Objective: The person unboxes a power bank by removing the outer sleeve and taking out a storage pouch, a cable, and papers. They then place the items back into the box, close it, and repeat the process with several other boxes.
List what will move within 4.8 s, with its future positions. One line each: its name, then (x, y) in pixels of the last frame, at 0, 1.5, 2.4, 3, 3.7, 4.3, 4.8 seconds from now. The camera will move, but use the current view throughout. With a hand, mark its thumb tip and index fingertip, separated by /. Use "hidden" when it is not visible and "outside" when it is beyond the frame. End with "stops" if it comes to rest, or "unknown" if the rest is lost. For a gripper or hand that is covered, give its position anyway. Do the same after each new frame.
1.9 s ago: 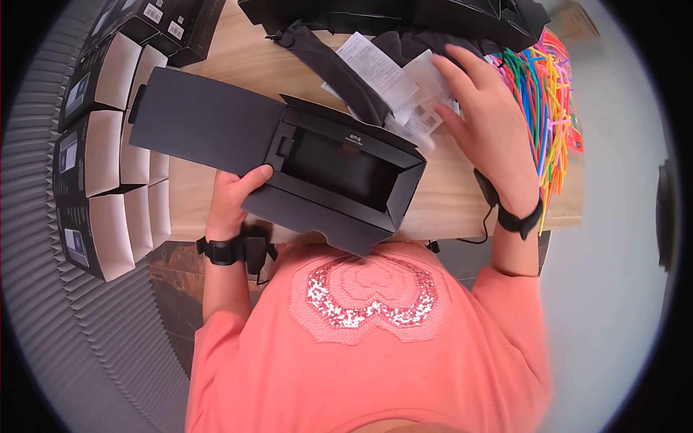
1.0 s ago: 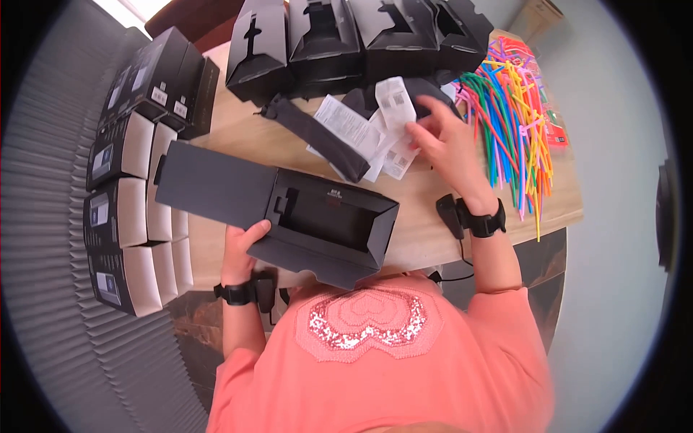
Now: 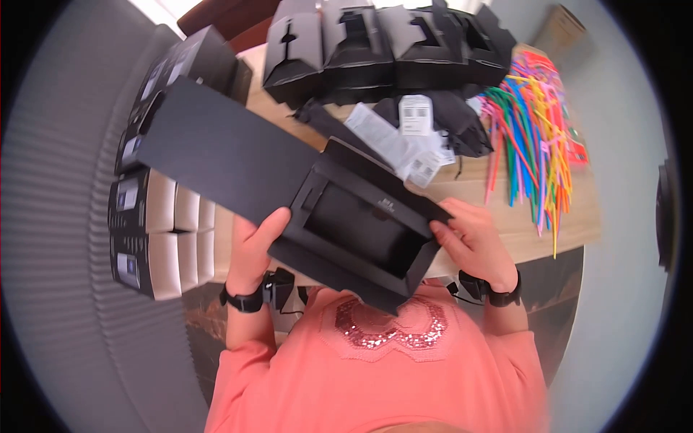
black inner box with hinged lid: (357, 227) (478, 30) (482, 37) stops
printed power bank sleeve: (200, 61) (200, 61) (200, 61) (200, 68) (181, 52) (298, 234) (327, 225)
left hand: (284, 212)/(282, 180) (451, 35)/(440, 29) (325, 10)/outside (197, 66)/(176, 58) (182, 38)/(150, 36) (288, 244)/(253, 223) (278, 208)/(264, 228)
right hand: (440, 222)/(436, 212) (514, 36)/(519, 50) (541, 103)/(538, 75) (494, 179)/(486, 152) (470, 193)/(464, 171) (366, 277)/(346, 250) (391, 279)/(384, 209)

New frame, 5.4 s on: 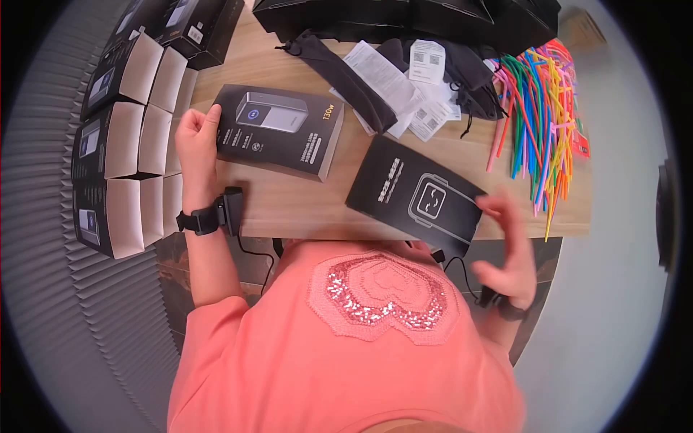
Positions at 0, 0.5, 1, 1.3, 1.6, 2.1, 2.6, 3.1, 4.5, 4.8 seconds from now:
printed power bank sleeve: (278, 130) (267, 132) (59, 186) (77, 169) stops
black inner box with hinged lid: (417, 197) (411, 194) (400, 200) (347, 193) (335, 186) (355, 181) (336, 185) (323, 178) (334, 181) (336, 181)
dark gray drawstring pouch: hidden hidden hidden hidden hidden hidden hidden (345, 167) (392, 96) (403, 108)
left hand: (214, 105)/(208, 130) (191, 119)/(183, 112) (23, 216)/(25, 206) (23, 222)/(23, 212) (196, 263)/(180, 182) (326, 218)/(288, 129) (243, 152)/(251, 137) (261, 147)/(266, 131) (268, 172)/(275, 158) (268, 173)/(274, 159)
right hand: (476, 265)/(495, 189) (443, 249)/(457, 179) (441, 248)/(451, 180) (404, 235)/(397, 164) (397, 235)/(395, 150) (403, 234)/(419, 152) (397, 231)/(389, 167) (380, 153)/(382, 143) (394, 103)/(404, 87) (370, 136)/(348, 106)

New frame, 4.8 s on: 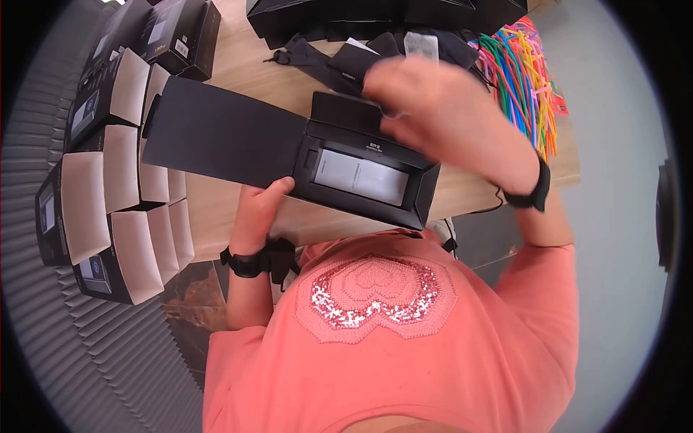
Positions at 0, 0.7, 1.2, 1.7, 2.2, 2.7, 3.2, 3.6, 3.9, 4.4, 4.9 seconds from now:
black inner box with hinged lid: (363, 173) (359, 175) (366, 175) (372, 179) (465, 25) outside outside stops
folded white instruction leaflet: (362, 178) (339, 165) (356, 66) stops
printed power bank sleeve: (173, 36) (173, 36) (173, 36) (173, 36) (173, 36) (173, 36) (173, 36) (173, 36) (173, 36) (186, 18) (185, 16)
left hand: (287, 179)/(289, 164) (286, 179)/(291, 166) (283, 178)/(286, 163) (284, 176)/(280, 145) outside outside outside outside outside (189, 16)/(168, 13) (194, 12)/(158, 11)
right hand: (398, 122)/(377, 95) (368, 168)/(361, 159) (451, 124)/(447, 91) (429, 173)/(425, 165) (536, 75)/(538, 87) outside outside outside (487, 83)/(486, 78) (489, 113)/(488, 101) (489, 116)/(488, 106)

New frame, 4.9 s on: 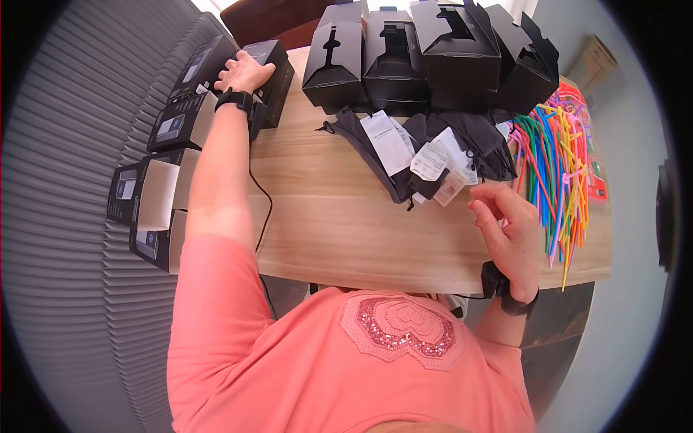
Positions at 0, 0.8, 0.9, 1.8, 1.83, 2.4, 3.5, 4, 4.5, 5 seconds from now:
printed power bank sleeve: (260, 70) (259, 81) (276, 127) (337, 233) (343, 233) (326, 222) (274, 220) stops
black inner box with hinged lid: hidden hidden hidden (393, 252) (393, 252) (425, 253) (429, 249) (416, 253) (425, 248) (422, 252)
left hand: (267, 69)/(240, 58) (267, 67)/(215, 42) (281, 134)/(234, 89) (301, 214)/(277, 220) (302, 217)/(282, 225) (279, 198)/(268, 216) (390, 275)/(407, 213) (374, 272)/(385, 207) (351, 242)/(357, 225) (344, 237)/(349, 223)
right hand: (476, 205)/(478, 196) (450, 221)/(451, 210) (433, 230)/(434, 220) (401, 300)/(402, 227) (402, 298)/(403, 226) (458, 297)/(469, 234) (451, 307)/(486, 230) (453, 279)/(467, 240) (456, 271)/(456, 249) (465, 278)/(447, 269)

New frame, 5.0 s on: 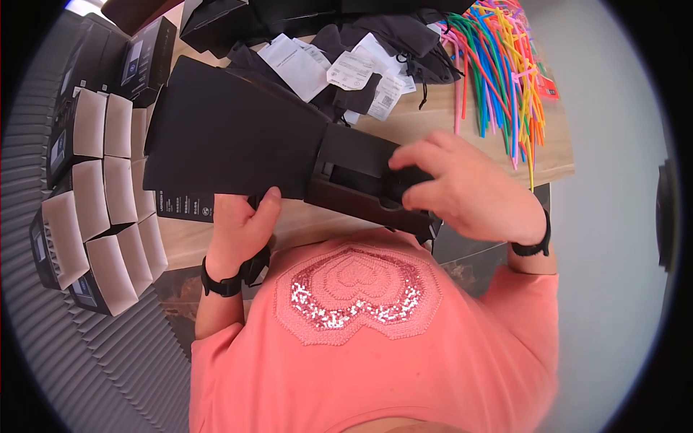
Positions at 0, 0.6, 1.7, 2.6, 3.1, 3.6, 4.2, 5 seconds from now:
dark gray drawstring pouch: (363, 182) (374, 177) (376, 162) (328, 50) stops
folded white instruction leaflet: hidden hidden (396, 204) (358, 183) (349, 173) (365, 168) (398, 51) (398, 51)
small white QR code card: hidden hidden hidden hidden hidden (386, 182) (380, 179) (375, 169)
right hand: (436, 204)/(413, 198) (428, 196)/(409, 149) (416, 178)/(402, 151) (414, 220)/(378, 200) (387, 193)/(363, 176) (397, 153)/(387, 149) (456, 128)/(442, 102) (398, 162)/(388, 154)

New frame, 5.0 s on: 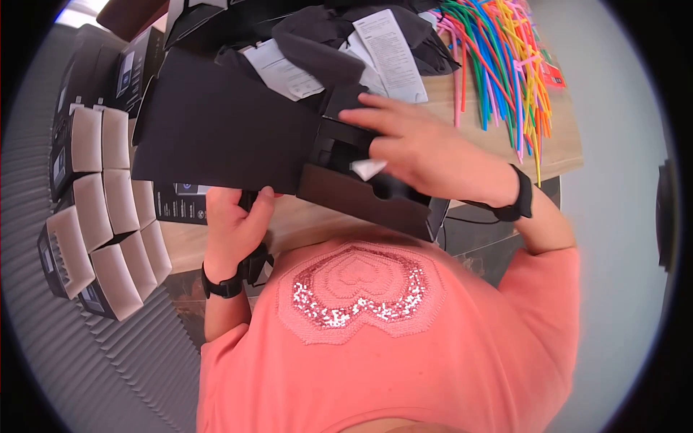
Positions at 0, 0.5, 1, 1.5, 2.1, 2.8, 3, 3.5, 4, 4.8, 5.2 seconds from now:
printed power bank sleeve: (182, 201) (182, 201) (182, 201) (182, 201) (182, 201) (182, 201) (182, 201) (182, 201) (197, 187) (92, 322) (78, 295)
black inner box with hinged lid: (370, 173) (380, 167) (381, 155) (403, 174) outside outside outside stops
small white QR code card: (369, 169) (362, 49) stops
left hand: (264, 188)/(270, 180) (266, 192)/(270, 181) (300, 218)/(291, 189) (326, 226)/(319, 139) unknown
right hand: (391, 162)/(379, 153) (451, 114)/(456, 75) (443, 159)/(459, 170) (497, 178)/(498, 171) outside (264, 26)/outside outside (327, 177)/(288, 135) (244, 199)/(234, 145) (299, 220)/(282, 206) (298, 218)/(280, 204)

